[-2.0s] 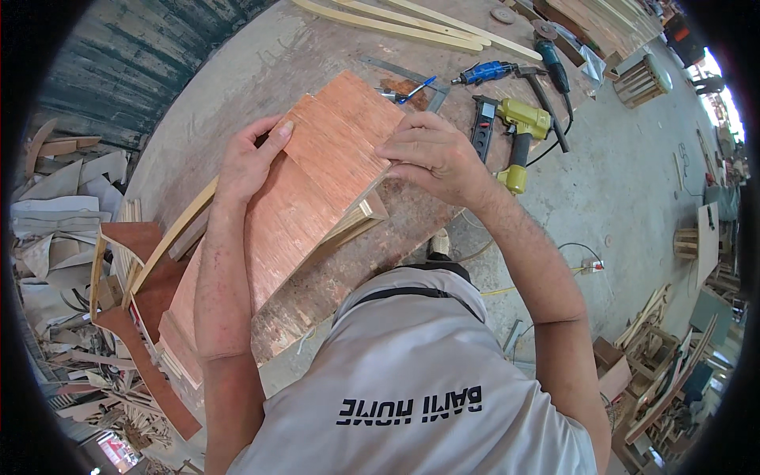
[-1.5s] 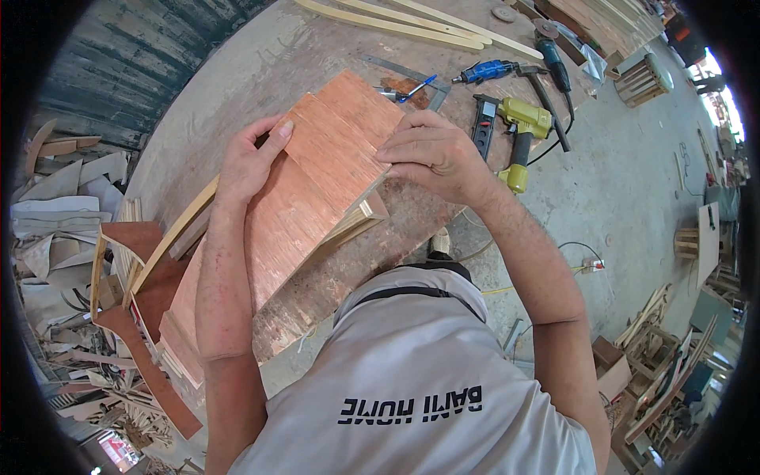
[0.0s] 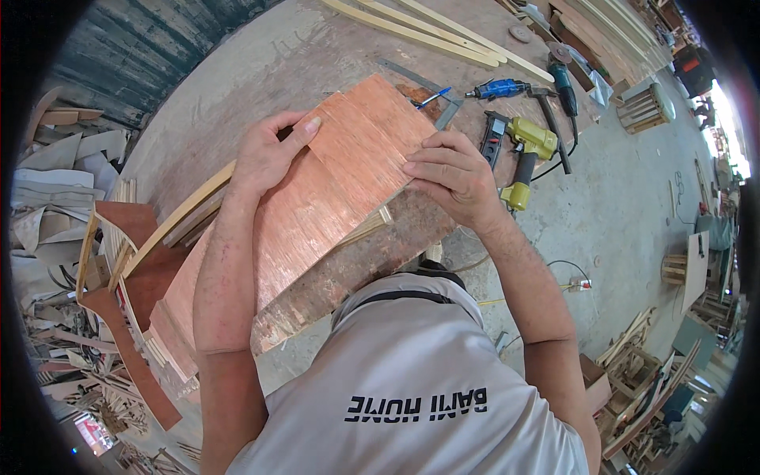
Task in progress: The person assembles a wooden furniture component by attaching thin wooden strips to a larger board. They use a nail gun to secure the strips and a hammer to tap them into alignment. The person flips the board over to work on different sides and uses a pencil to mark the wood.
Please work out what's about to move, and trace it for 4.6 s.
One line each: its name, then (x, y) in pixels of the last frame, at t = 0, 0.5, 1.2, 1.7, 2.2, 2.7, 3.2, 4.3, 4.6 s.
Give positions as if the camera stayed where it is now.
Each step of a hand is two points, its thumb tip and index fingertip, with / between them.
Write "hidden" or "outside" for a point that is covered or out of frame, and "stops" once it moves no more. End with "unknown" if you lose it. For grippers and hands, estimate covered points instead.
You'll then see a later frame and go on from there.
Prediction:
long curved plywood panel: (302, 218) (301, 218) (329, 239) (342, 221) (336, 225) (331, 225) (320, 227) (306, 232) (291, 245)
small rectangular plywood piece: (360, 152) (361, 152) (380, 167) (386, 167) (381, 173) (378, 172) (379, 170) (375, 162) (371, 156)
yellow-green nail gun: (522, 147) (522, 147) (522, 147) (522, 147) (522, 147) (522, 147) (522, 147) (534, 167) (600, 230)
left hand: (317, 122)/(314, 120) (319, 129)/(316, 125) (333, 163)/(315, 132) (328, 158)/(309, 138) (330, 160)/(313, 139) (330, 162)/(314, 139) (334, 180)/(336, 146) (353, 188)/(346, 150) (361, 205)/(348, 149)
right hand: (415, 187)/(410, 167) (417, 191)/(412, 170) (453, 218)/(452, 209) (463, 223)/(450, 214) (457, 224)/(449, 213) (450, 218)/(445, 210) (439, 208)/(429, 194) (532, 188)/(537, 185) (586, 267)/(593, 221)

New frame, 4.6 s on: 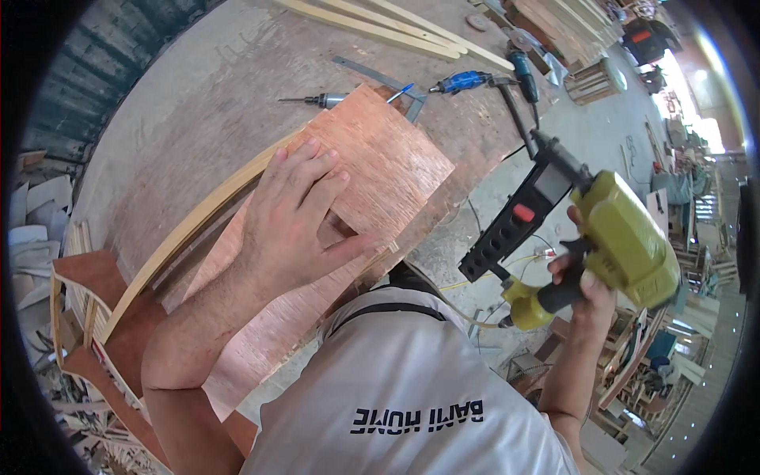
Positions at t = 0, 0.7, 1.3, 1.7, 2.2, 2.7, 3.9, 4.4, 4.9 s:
long curved plywood panel: (297, 297) (293, 300) (288, 305) (287, 307) (254, 313) (289, 286) (322, 254) (321, 257) (312, 267)
small rectangular plywood piece: (368, 184) (367, 194) (362, 195) (365, 198) (363, 182) (450, 182) (455, 185) (455, 183) (451, 194)
yellow-green nail gun: (594, 237) (569, 272) (576, 296) (567, 297) (589, 265) (608, 223) (596, 214) (632, 230) (601, 225)
left hand: (361, 238)/(343, 180) (355, 232)/(345, 183) (349, 217)/(344, 181) (345, 210)/(347, 182) (278, 239)/(249, 217) (297, 294)/(216, 286) (306, 284)/(242, 267) (307, 281)/(241, 278) (315, 287)/(244, 286)
right hand: (584, 272)/(580, 222) (535, 320)/(551, 267) (531, 350)/(560, 281) (528, 354)/(557, 282) (564, 294)/(570, 240) (613, 284)/(613, 227) (587, 285)/(593, 246) (629, 311)/(638, 244) (582, 313)/(588, 275)

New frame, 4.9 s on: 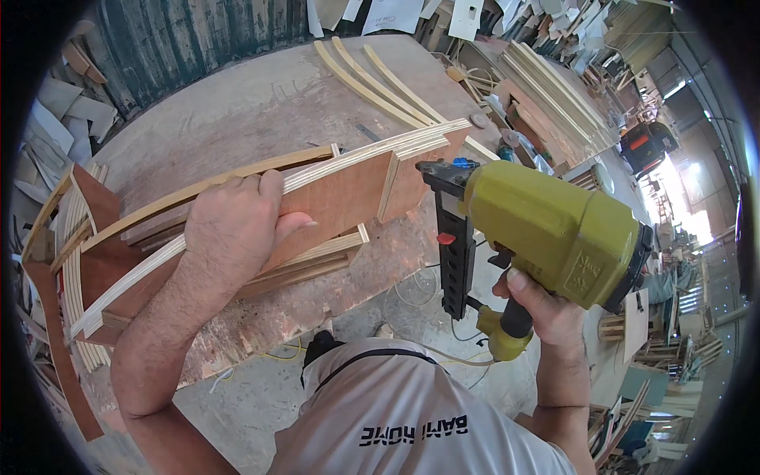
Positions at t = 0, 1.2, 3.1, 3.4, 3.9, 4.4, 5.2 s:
long curved plywood panel: (311, 208) (293, 130) (318, 226) (315, 226) (312, 224) (311, 179) (308, 167)
small rectangular plywood piece: (410, 182) (420, 90) hidden hidden hidden hidden (400, 105)
yellow-green nail gun: (534, 237) (557, 283) (503, 304) (507, 289) (511, 265) (551, 254) (542, 226)
left hand: (306, 227)/(262, 201) (255, 191)/(244, 173) (318, 216)/(295, 167) (318, 215)/(294, 169) (315, 216)/(294, 170) (291, 194)/(276, 140) (289, 185)/(278, 139)
right hand: (510, 277)/(513, 251) (551, 289)/(558, 263) (470, 314)/(482, 291) (474, 307)/(485, 278) (485, 267)/(498, 248) (536, 276)/(547, 253) (520, 252)/(527, 236)

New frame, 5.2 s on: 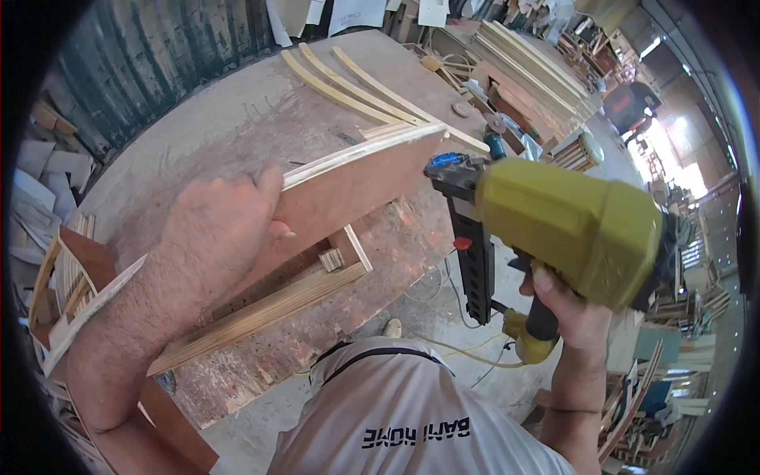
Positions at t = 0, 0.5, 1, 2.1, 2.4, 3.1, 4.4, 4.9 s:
long curved plywood panel: (297, 214) (297, 217) (296, 211) (277, 227) (275, 255) (234, 274) (182, 276) (177, 284)
yellow-green nail gun: (546, 235) (517, 203) (514, 197) (443, 241) (436, 221) (446, 224) stops
left hand: (280, 237)/(258, 189) (274, 244)/(249, 197) (273, 240)/(252, 192) (210, 210)/(197, 222) (230, 236)/(224, 242) (190, 368)/(190, 368) (148, 356)/(149, 324) (143, 356)/(146, 328)
right hand: (529, 278)/(535, 257) (501, 230)/(503, 209) (497, 224)/(501, 202) (464, 218)/(455, 222) (442, 210)/(442, 210) (406, 182)/(392, 180) (367, 176)/(352, 177) (359, 186)/(348, 186)

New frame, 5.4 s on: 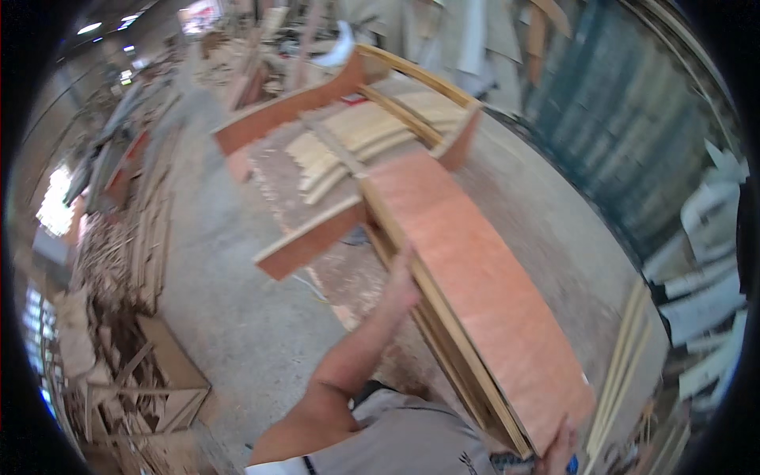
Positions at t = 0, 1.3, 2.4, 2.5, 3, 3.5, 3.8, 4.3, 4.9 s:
long curved plywood panel: (487, 285) (521, 353) (522, 362) (518, 363) (516, 363) (494, 335) (495, 335) (490, 334) (483, 315)
dark claw hammer: outside outside outside outside outside (581, 459) (589, 442) (553, 462) (571, 446)
left hand: (409, 240)/(427, 239) (476, 381)/(540, 368) (485, 398)/(544, 376) (483, 398)/(539, 376) (483, 397)/(491, 356) (485, 346)/(481, 334) (487, 349)/(482, 336) (486, 350)/(480, 338) (489, 355)/(473, 339)
right hand: (568, 421)/(564, 410) (557, 448)/(539, 450) outside outside outside (565, 461)/(571, 454) (576, 447)/(577, 432) (541, 474)/(541, 464) (569, 452)/(565, 434)

